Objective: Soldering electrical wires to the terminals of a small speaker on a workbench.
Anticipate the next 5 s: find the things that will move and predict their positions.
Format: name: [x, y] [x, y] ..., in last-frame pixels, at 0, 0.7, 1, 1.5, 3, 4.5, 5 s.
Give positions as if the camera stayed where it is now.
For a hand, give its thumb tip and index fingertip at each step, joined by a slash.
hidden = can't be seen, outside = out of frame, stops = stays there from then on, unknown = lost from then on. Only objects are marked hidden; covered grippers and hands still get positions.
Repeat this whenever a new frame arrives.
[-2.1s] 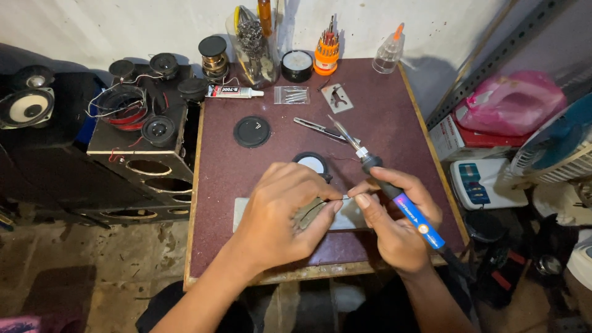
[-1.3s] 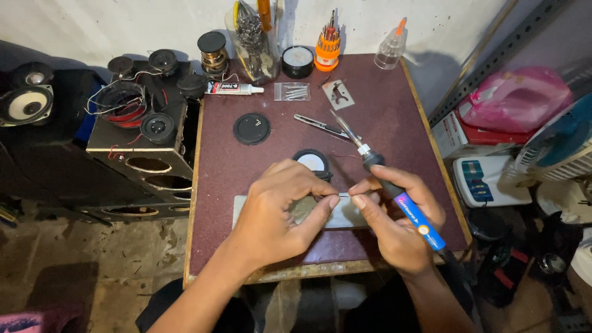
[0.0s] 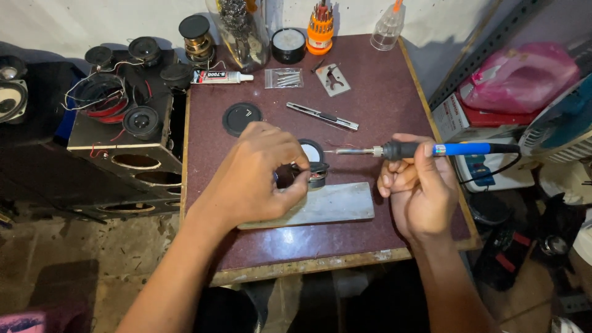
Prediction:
blue-handled soldering iron: [421, 150] [421, 151] [419, 152] [416, 158] [413, 168] [405, 167] [405, 167]
short thin black wire: [311, 172] [311, 179] [314, 185] [308, 190] [315, 187] [311, 184] [311, 184]
left hand: [306, 176]/[303, 178] [308, 186]/[304, 187] [312, 193]/[310, 189] [304, 192]/[303, 189] [312, 196]/[309, 195] [308, 193]/[308, 189] [307, 194]/[307, 190]
right hand: [425, 147]/[398, 138] [429, 148]/[401, 139] [425, 146]/[400, 144] [425, 149]/[398, 151] [413, 159]/[394, 160] [400, 158]/[386, 161] [401, 159]/[386, 162]

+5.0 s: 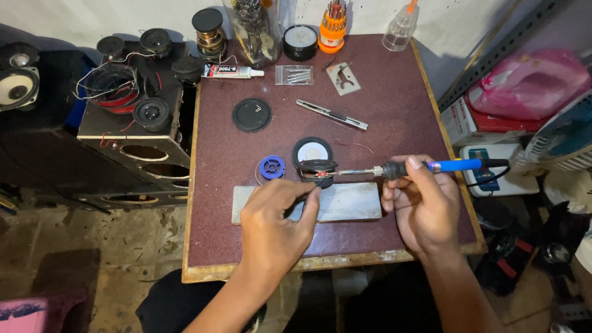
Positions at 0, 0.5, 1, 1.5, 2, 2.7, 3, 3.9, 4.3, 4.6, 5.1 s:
short thin black wire: [319, 182] [321, 183] [324, 189] [327, 197] [321, 182] stops
left hand: [315, 192]/[315, 188] [318, 193]/[317, 189] [317, 195]/[318, 191] [321, 201]/[322, 201] [317, 192]/[317, 188] [317, 189]/[320, 191] [315, 190]/[318, 190] stops
right hand: [410, 160]/[395, 163] [411, 159]/[395, 163] [413, 159]/[398, 162] [423, 158]/[402, 162] [420, 161]/[400, 163] [414, 162]/[394, 160] [413, 163]/[394, 160] [410, 162]/[394, 161] stops

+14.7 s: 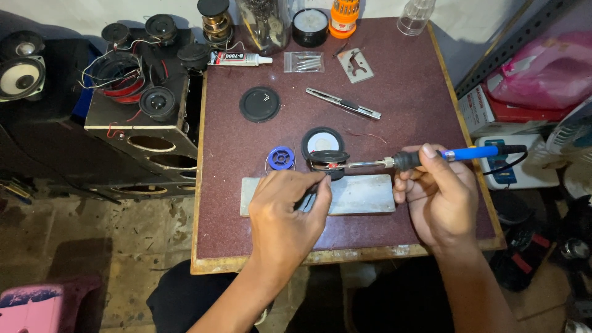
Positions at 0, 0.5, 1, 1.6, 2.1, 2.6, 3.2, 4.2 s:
right hand: [425, 149]/[405, 150] [425, 149]/[405, 149] [425, 150]/[405, 150] [425, 149]/[405, 149] [425, 149]/[406, 150] [425, 147]/[406, 149] [435, 145]/[413, 152] [438, 143]/[414, 152]

